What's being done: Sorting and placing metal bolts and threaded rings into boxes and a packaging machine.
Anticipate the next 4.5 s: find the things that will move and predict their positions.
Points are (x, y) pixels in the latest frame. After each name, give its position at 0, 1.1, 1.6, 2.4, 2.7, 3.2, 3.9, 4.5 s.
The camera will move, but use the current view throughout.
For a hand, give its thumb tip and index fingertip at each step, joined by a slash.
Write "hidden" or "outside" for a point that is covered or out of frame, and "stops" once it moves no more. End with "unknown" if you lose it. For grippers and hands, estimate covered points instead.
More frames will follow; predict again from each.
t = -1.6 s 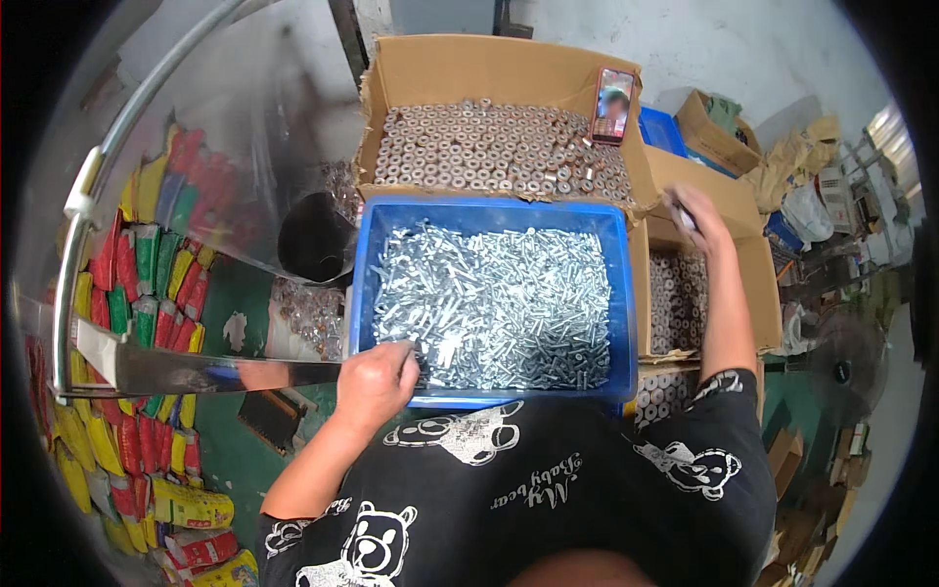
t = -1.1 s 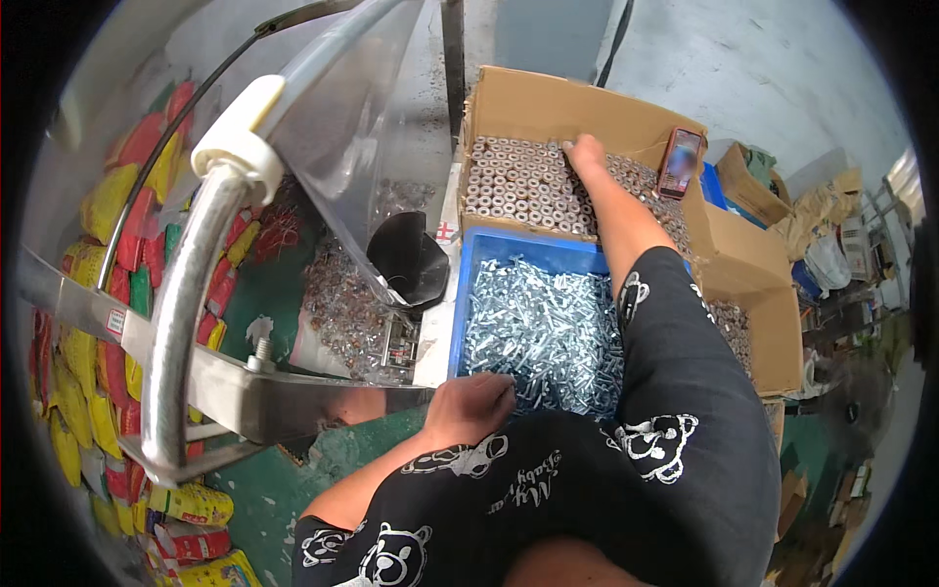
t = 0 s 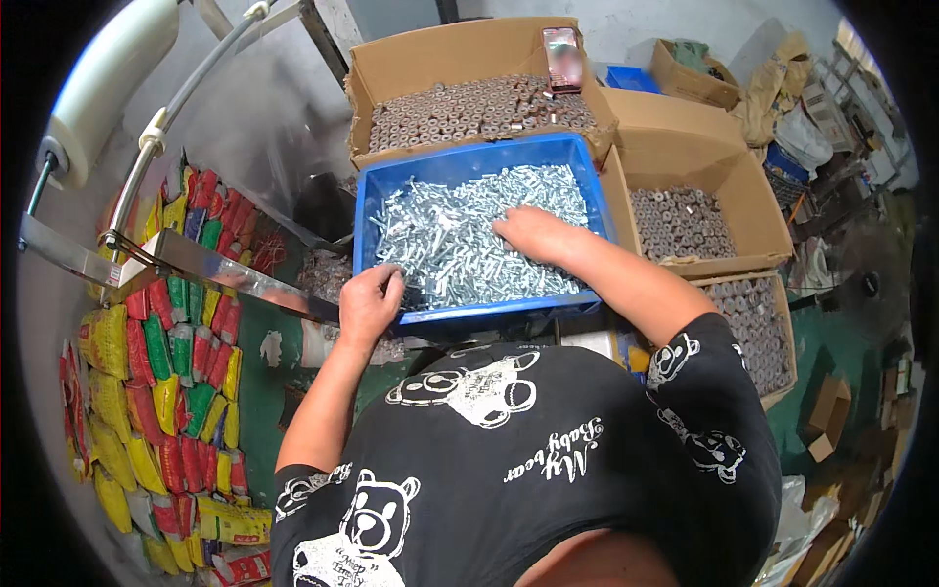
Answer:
handful of copper-coloured threaded rings: hidden hidden hidden hidden hidden hidden (720, 240) (668, 235)
left hand: (396, 276)/(397, 272) (414, 284)/(410, 290) (436, 282)/(431, 286) (419, 291)/(420, 289) (385, 277)/(388, 270) (385, 277)/(387, 271) (383, 288)/(386, 283) (399, 293)/(399, 287)
right hand: (509, 247)/(507, 236) (450, 184)/(456, 182) (470, 165)/(471, 159) (501, 175)/(492, 173) (720, 288)/(716, 282) (692, 333)/(705, 324) (716, 223)/(709, 223) (654, 225)/(658, 224)

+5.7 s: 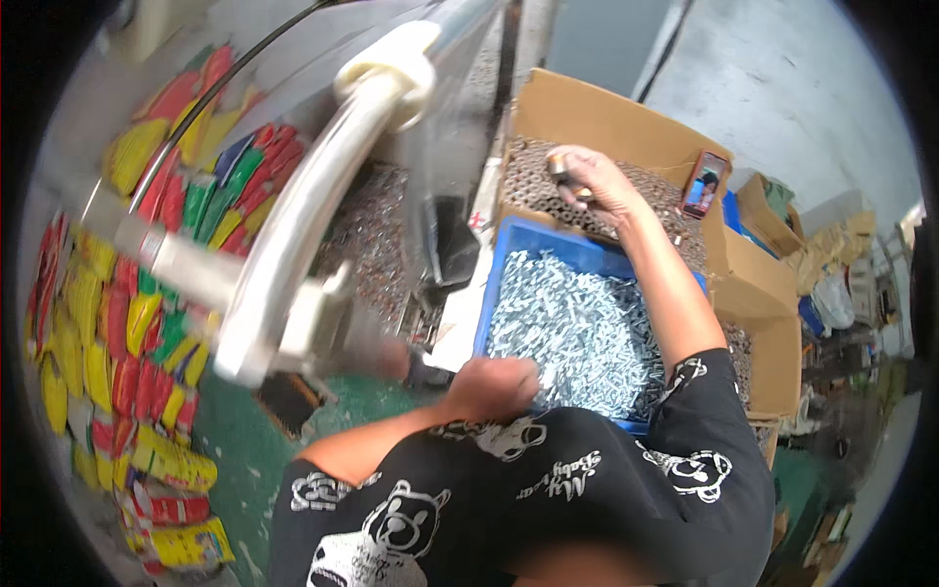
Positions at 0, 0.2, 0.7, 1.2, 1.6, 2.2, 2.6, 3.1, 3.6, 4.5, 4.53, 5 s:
handful of copper-coloured threaded rings: (568, 179) (477, 217) hidden hidden hidden hidden hidden hidden hidden hidden hidden hidden
handful of copper-coloured threaded rings: hidden hidden hidden hidden hidden hidden hidden hidden hidden (712, 478) (717, 472) (730, 403)
left hand: (530, 377)/(523, 378) (537, 369)/(527, 373) (524, 354)/(520, 346) (521, 354)/(516, 350) (521, 352)/(520, 345) (534, 371)/(529, 373) (554, 377)/(542, 380) (544, 377)/(536, 378) (525, 366)/(525, 359) (493, 346)/(493, 340) (491, 346)/(492, 339) (495, 356)/(496, 349)
right hand: (560, 158)/(546, 160) (474, 196)/(472, 193) (620, 357)/(616, 334) (616, 364)/(615, 341) (623, 320)/(619, 304) (595, 269)/(596, 269) (592, 267)/(599, 267) (542, 243)/(551, 265) (684, 316)/(673, 305) (715, 478)/(721, 468) (724, 474)/(726, 465) (706, 365)/(706, 363)

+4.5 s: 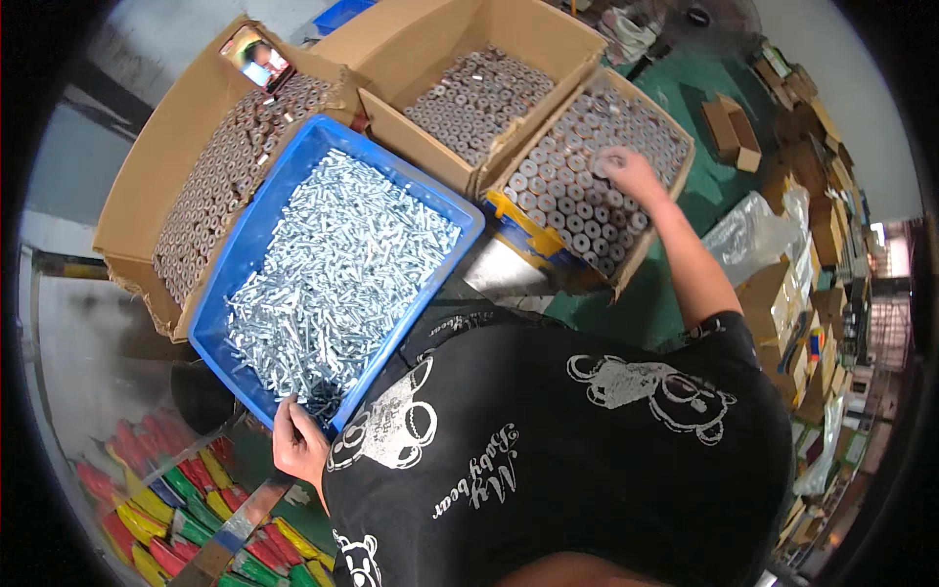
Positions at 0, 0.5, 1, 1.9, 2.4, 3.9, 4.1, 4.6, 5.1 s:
handful of copper-coloured threaded rings: (602, 167) (521, 118) (423, 74) (248, 237) (183, 346) hidden hidden hidden hidden
left hand: (288, 405)/(287, 396) (293, 411)/(290, 404) (305, 401)/(302, 395) (318, 390)/(320, 402) (314, 384)/(319, 387) (413, 360)/(402, 338) (510, 380)/(504, 365) (642, 374)/(646, 361) (767, 316)/(765, 308)
right hand: (609, 161)/(602, 152) (479, 115)/(479, 113) (405, 69)/(406, 79) (198, 234)/(199, 219) (172, 365)/(178, 351) (414, 351)/(411, 332) (475, 409)/(468, 375) (586, 395)/(585, 365) (740, 341)/(732, 323)

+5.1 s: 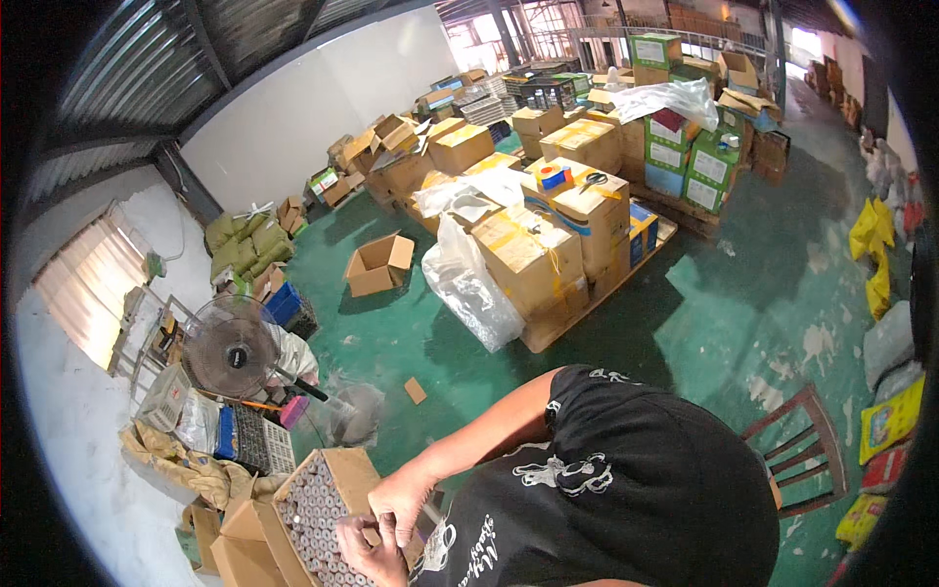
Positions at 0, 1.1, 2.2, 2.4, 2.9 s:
left hand: (382, 516)/(372, 524) (303, 393)/(296, 396) (278, 334)/(272, 334) (270, 343)/(262, 339) (253, 434)/(244, 437)
right hand: (409, 549)/(401, 543) (318, 414)/(319, 410) (291, 341)/(288, 349) (286, 353)/(285, 360) (270, 430)/(273, 439)

